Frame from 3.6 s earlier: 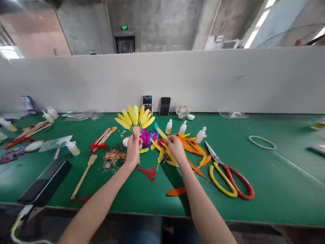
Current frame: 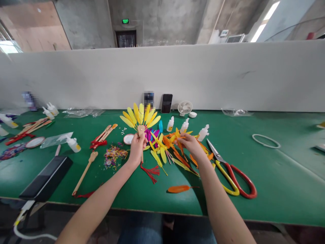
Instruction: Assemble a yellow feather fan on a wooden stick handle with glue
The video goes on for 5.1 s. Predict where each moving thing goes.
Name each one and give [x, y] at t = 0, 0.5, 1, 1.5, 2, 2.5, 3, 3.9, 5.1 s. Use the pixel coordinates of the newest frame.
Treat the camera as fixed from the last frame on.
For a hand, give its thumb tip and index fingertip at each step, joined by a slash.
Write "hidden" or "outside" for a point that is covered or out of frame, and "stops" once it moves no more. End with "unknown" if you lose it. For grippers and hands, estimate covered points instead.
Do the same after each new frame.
yellow feather fan with wooden handle: [141, 124] [144, 124] [148, 126] [149, 126] [144, 123] [142, 122] [145, 123] stops
single yellow feather: [177, 133] [183, 131] [173, 132] [179, 133] [178, 132] [179, 133] [176, 133] [163, 130] [171, 129]
left hand: [146, 132]/[145, 138] [153, 136]/[148, 139] [160, 145]/[154, 136] [158, 142]/[151, 141] [151, 133]/[150, 137] [143, 129]/[150, 134] [156, 137]/[152, 141] [156, 139]/[153, 142] [155, 136]/[151, 142]
right hand: [177, 138]/[179, 138] [177, 133]/[181, 136] [168, 135]/[172, 138] [176, 131]/[179, 136] [171, 133]/[167, 134] [169, 134]/[166, 135] [167, 136]/[163, 139] [155, 136]/[155, 140] [163, 131]/[163, 134]

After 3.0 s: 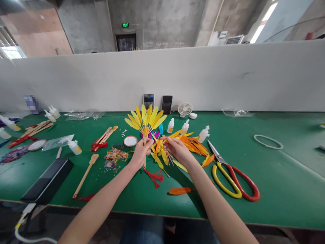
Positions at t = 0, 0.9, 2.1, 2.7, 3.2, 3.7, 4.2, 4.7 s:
yellow feather fan with wooden handle: [145, 125] [147, 126] [146, 125] [135, 123] [153, 117] [152, 117] [138, 120] [135, 122]
single yellow feather: [176, 134] [162, 131] [171, 131] [151, 142] [159, 138] [158, 139] [150, 144] [146, 146]
left hand: [156, 139]/[152, 143] [156, 141]/[154, 144] [155, 138]/[151, 144] [146, 133]/[143, 141] [139, 133]/[142, 136] [127, 145]/[129, 148] [144, 130]/[146, 136] [138, 132]/[141, 139]
right hand: [167, 138]/[163, 140] [155, 138]/[155, 142] [163, 133]/[163, 136] [143, 146]/[147, 151] [151, 142]/[154, 147] [150, 142]/[154, 147] [144, 149]/[149, 152] [143, 152]/[149, 155]

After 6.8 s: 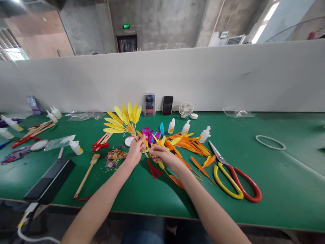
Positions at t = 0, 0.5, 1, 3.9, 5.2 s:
yellow feather fan with wooden handle: [129, 125] [128, 126] [122, 125] [123, 127] [131, 124]
single yellow feather: [143, 139] [144, 140] [138, 137] [133, 136] [140, 135]
left hand: [148, 133]/[142, 140] [148, 133]/[142, 140] [139, 129]/[139, 136] [140, 134]/[137, 139] [147, 136]/[147, 137]
right hand: [148, 153]/[152, 154] [152, 148]/[156, 151] [154, 147]/[158, 150] [135, 140]/[132, 142] [149, 140]/[151, 144]

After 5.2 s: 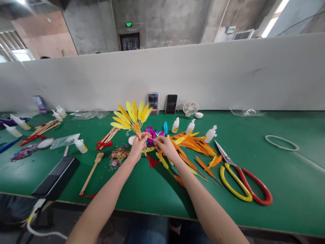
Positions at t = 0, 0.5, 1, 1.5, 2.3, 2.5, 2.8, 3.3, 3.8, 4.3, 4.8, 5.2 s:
yellow feather fan with wooden handle: [135, 123] [138, 121] [137, 122] [135, 123] [140, 122] [141, 123] [146, 124] [145, 124] [141, 121] [143, 122] [145, 123] [148, 124]
single yellow feather: [144, 134] [145, 136] [143, 136] [142, 136] [145, 137] [145, 137] [147, 139] [147, 138] [148, 136] [148, 137] [147, 138] [149, 139]
small white glue bottle with yellow label: [176, 125] [176, 125] [175, 124] [173, 123] [175, 127] [173, 126] [167, 129] [170, 129] [168, 138] [167, 138] [177, 131] [172, 131]
right hand: [153, 139]/[155, 143] [156, 136]/[155, 139] [169, 129]/[173, 126] [176, 119]/[175, 126] [173, 125]/[175, 127] [170, 126]/[172, 128] [162, 131]/[166, 133] [165, 130]/[169, 133] [159, 135]/[161, 138] [157, 137]/[160, 138] [171, 126]/[171, 133] [164, 129]/[167, 130]

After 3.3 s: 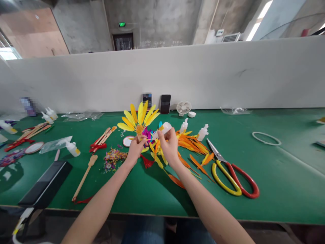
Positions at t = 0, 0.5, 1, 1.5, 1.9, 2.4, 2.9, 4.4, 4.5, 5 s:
small white glue bottle with yellow label: [164, 129] [162, 139] [161, 139] [170, 132] [165, 131] [165, 129] stops
right hand: [158, 131]/[163, 134] [153, 135]/[156, 138] [152, 138]/[155, 139] [164, 126]/[165, 133] [157, 130]/[161, 131] [160, 130]/[162, 130] [159, 130]/[160, 131] [160, 130]/[161, 129] stops

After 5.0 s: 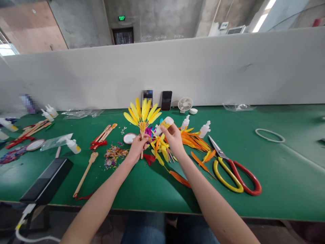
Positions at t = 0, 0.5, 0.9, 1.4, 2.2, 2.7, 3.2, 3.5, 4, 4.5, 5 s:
yellow feather fan with wooden handle: [143, 121] [142, 121] [143, 121] [143, 121] [136, 118] [140, 119] [136, 119] [134, 119] [135, 119] [135, 119] [132, 118]
small white glue bottle with yellow label: [166, 125] [164, 126] [165, 127] [166, 126] [164, 132] [165, 126] [162, 128] [168, 126] [168, 126] [170, 126] [162, 133]
left hand: [150, 137]/[149, 137] [153, 137]/[150, 138] [152, 139]/[150, 139] [153, 139]/[150, 139] [149, 134]/[148, 134] [151, 136]/[148, 137] [147, 134]/[145, 135] [145, 134]/[144, 135] stops
right hand: [161, 126]/[162, 125] [161, 127]/[161, 126] [161, 127]/[162, 127] [162, 126]/[162, 128] [164, 127]/[165, 131] [161, 126]/[161, 127] [157, 130]/[158, 126] [162, 127]/[163, 125] [163, 127]/[164, 126] [164, 126]/[166, 126] [165, 129]/[166, 131]

